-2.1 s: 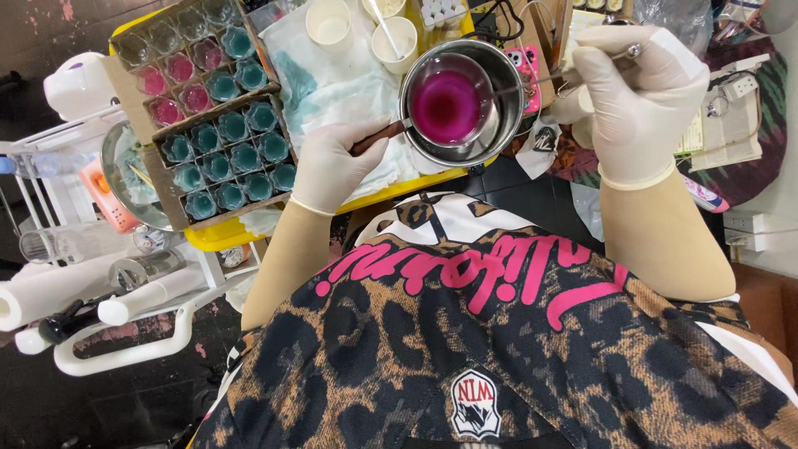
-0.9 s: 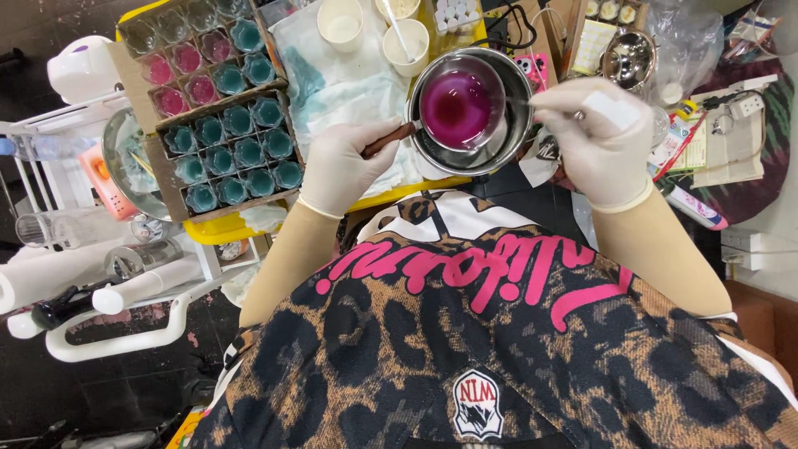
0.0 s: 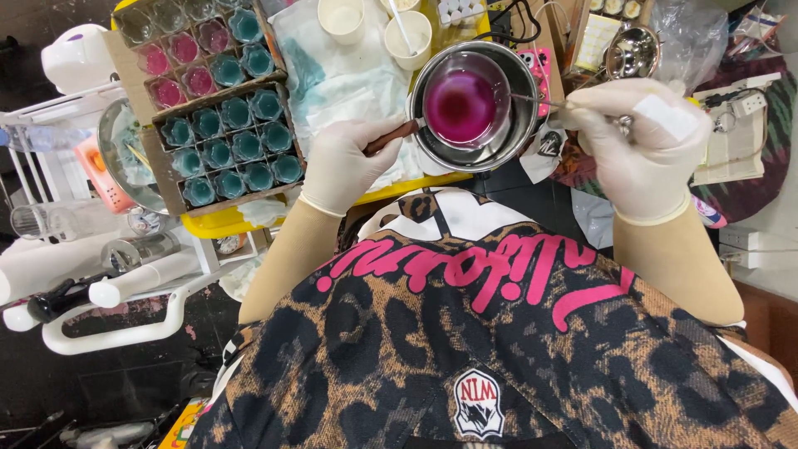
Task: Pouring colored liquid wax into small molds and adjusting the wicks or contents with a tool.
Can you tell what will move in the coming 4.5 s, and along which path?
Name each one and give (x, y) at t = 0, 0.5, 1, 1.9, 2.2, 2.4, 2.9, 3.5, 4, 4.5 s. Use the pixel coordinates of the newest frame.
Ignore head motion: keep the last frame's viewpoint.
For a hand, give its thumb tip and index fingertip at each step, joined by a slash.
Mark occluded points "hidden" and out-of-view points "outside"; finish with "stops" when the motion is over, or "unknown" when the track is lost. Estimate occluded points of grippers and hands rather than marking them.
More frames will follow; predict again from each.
small steel melting pot with wooden handle: (465, 100) (465, 100) (466, 101) (464, 100) (462, 94) (459, 96) (457, 98) (451, 106) (454, 113) (473, 87)
thin metal stirring rod: (561, 107) (562, 120) (547, 77) (547, 84) (526, 104) (549, 86) (550, 137) (523, 149) (524, 158) (576, 128)
left hand: (399, 141)/(407, 118) (400, 140)/(404, 118) (402, 141)/(410, 120) (404, 146)/(402, 118) (404, 147)/(404, 134) (399, 146)/(399, 134) (394, 151)/(394, 136) (386, 157)/(386, 143) (386, 159)/(388, 148) (405, 148)/(405, 131)
right hand: (576, 106)/(580, 107) (565, 113)/(569, 110) (559, 72)/(566, 69) (562, 72)/(562, 69) (540, 98)/(540, 95) (581, 82)/(582, 81) (551, 134)/(556, 127) (529, 162)/(535, 158) (551, 169)/(548, 173) (618, 141)/(619, 137)

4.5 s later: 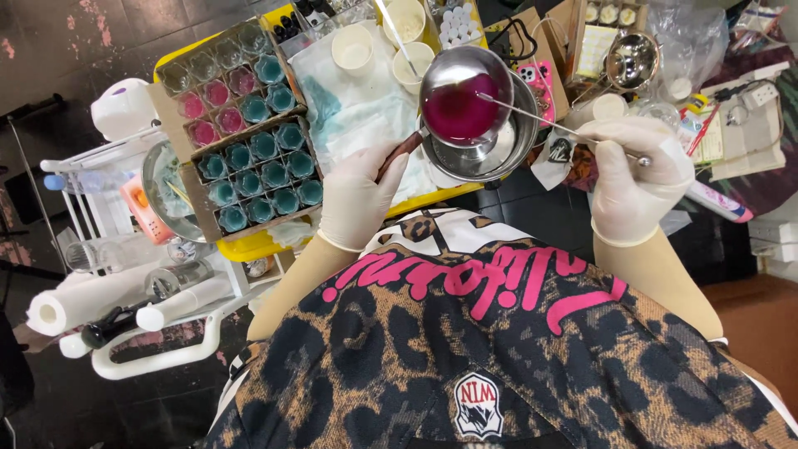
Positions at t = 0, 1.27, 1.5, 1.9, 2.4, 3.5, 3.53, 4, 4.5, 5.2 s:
small steel melting pot with wooden handle: (464, 99) (424, 85) (373, 84) (300, 70) (272, 41) (269, 37) stops
thin metal stirring rod: (561, 128) (526, 112) (456, 125) (382, 80) (343, 33) (334, 23) stops
left hand: (404, 159)/(404, 144) (381, 155)/(378, 143) (342, 160)/(337, 150) (288, 148)/(287, 137) (272, 111)/(266, 101) (274, 100)/(259, 90) (273, 99)/(259, 90) (275, 97)/(257, 86) stops
right hand: (601, 137)/(602, 133) (557, 121)/(555, 113) (482, 141)/(478, 125) (404, 90)/(395, 73) (359, 36)/(352, 15) (351, 24)/(343, 7) (351, 24)/(344, 7) (350, 22)/(344, 5) (353, 23)/(347, 3) (355, 20)/(349, 0)

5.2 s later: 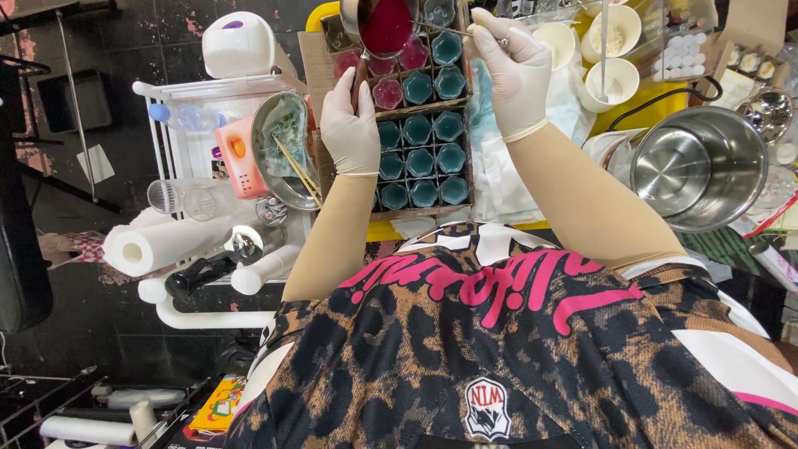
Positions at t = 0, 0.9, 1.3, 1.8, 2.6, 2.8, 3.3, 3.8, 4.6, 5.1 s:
small steel melting pot with wooden handle: (379, 24) (373, 25) (366, 41) (362, 47) (350, 60) (341, 66) (316, 49) (315, 32) (314, 24) (315, 23)
thin metal stirring rod: (459, 32) (486, 28) (421, 37) (419, 44) (426, 37) (441, 22) (476, 20) (486, 38) stops
left hand: (364, 85)/(350, 69) (356, 83)/(350, 71) (352, 107)/(346, 95) (352, 117)/(349, 108) (355, 137)/(357, 123) (353, 139)/(353, 124) (329, 117)/(330, 109) (333, 95)/(329, 85) (334, 89)/(321, 76) (335, 87)/(320, 73)
right hand: (477, 37)/(477, 15) (521, 14)/(517, 10) (432, 40)/(429, 33) (417, 46)/(413, 39) (424, 41)/(415, 32) (433, 22)/(431, 15) (458, 18)/(456, 12) (467, 39)/(463, 26) stops

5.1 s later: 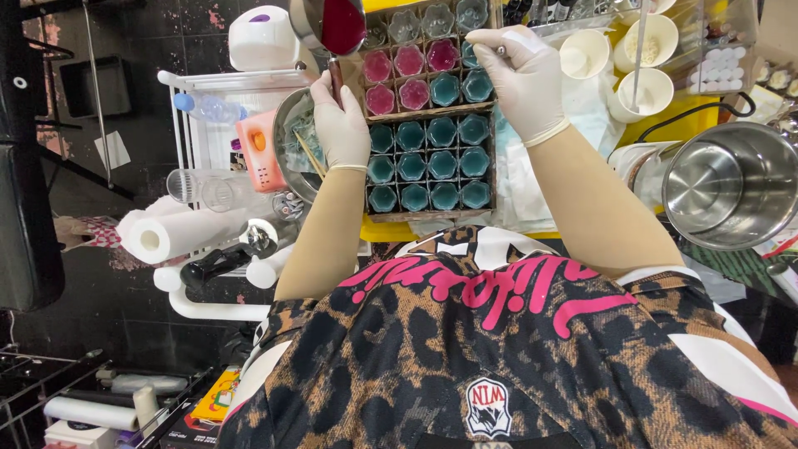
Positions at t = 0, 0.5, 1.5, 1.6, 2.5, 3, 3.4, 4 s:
small steel melting pot with wooden handle: (328, 22) (327, 20) (329, 16) (329, 18) (358, 12) (364, 12) stops
left hand: (343, 87)/(329, 72) (343, 84)/(327, 68) (343, 80)/(328, 63) (342, 80)/(328, 64) (364, 69)/(352, 50) stops

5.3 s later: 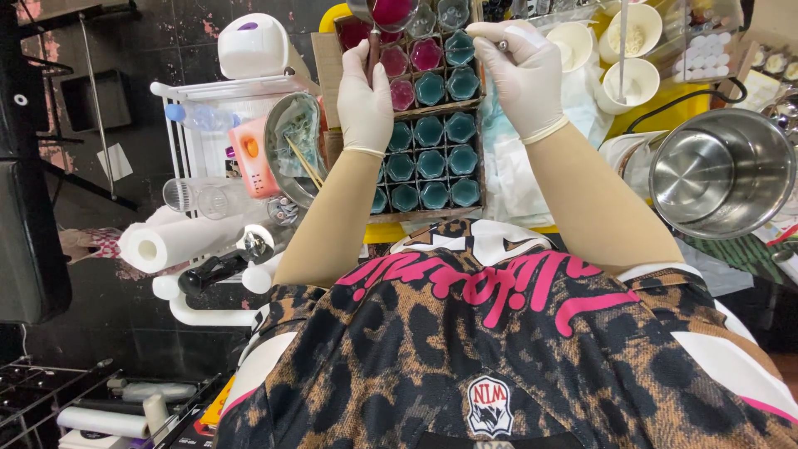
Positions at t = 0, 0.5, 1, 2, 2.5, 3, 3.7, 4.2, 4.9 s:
small steel melting pot with wooden handle: (382, 12) (392, 9) (395, 11) (402, 10) (412, 9) (417, 7) (419, 9) (427, 8) (425, 7)
thin metal stirring rod: (496, 45) (497, 46) (497, 48) (499, 48) (502, 47) (508, 47) (480, 27) (481, 33) (480, 27)
left hand: (378, 65)/(366, 42) (387, 64)/(375, 39) (389, 64)/(377, 36) (392, 63)/(385, 32) (393, 70)/(394, 39) (390, 68)/(393, 35) (387, 73)/(391, 44) stops
right hand: (476, 45)/(473, 33) (477, 46)/(473, 37) (478, 49)/(473, 37) (480, 47)/(474, 37) (482, 48)/(477, 35) (491, 46)/(486, 32) (481, 34)/(479, 17) (479, 40)/(477, 25) (481, 31)/(481, 17)

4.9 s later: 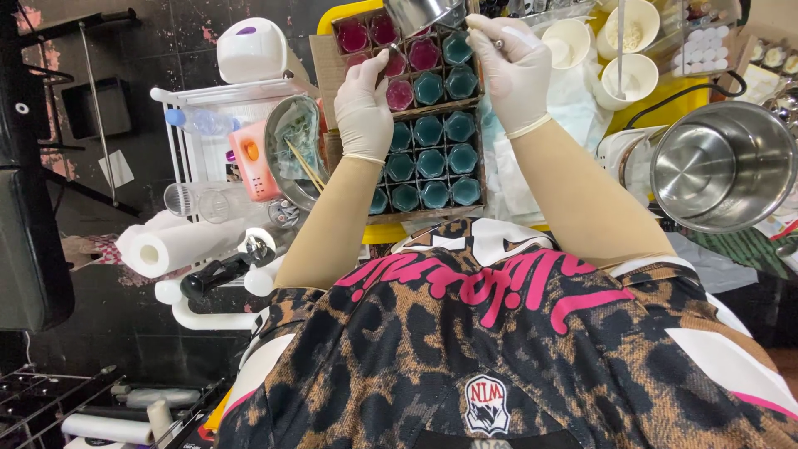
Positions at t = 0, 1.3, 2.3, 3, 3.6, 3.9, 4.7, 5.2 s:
small steel melting pot with wooden handle: (416, 14) (391, 14) (445, 70) (576, 121) (610, 136) (610, 136) (610, 136) hidden
thin metal stirring rod: (471, 32) (473, 30) (531, 55) (633, 123) (654, 113) (601, 65) (493, 36) (484, 42)
left hand: (383, 82)/(386, 53) (376, 74)/(371, 51) (406, 146)/(410, 127) (566, 204)/(573, 194) (572, 224)/(590, 192) (486, 203)/(494, 181) (387, 211)/(378, 192) (382, 213)/(359, 194)
right hand: (472, 37)/(471, 23) (478, 29)/(478, 14) (586, 43)/(577, 34) (666, 119)/(667, 108) (693, 97)/(690, 96) (606, 60)/(594, 68) (494, 31)/(487, 39) (479, 32)/(479, 45)

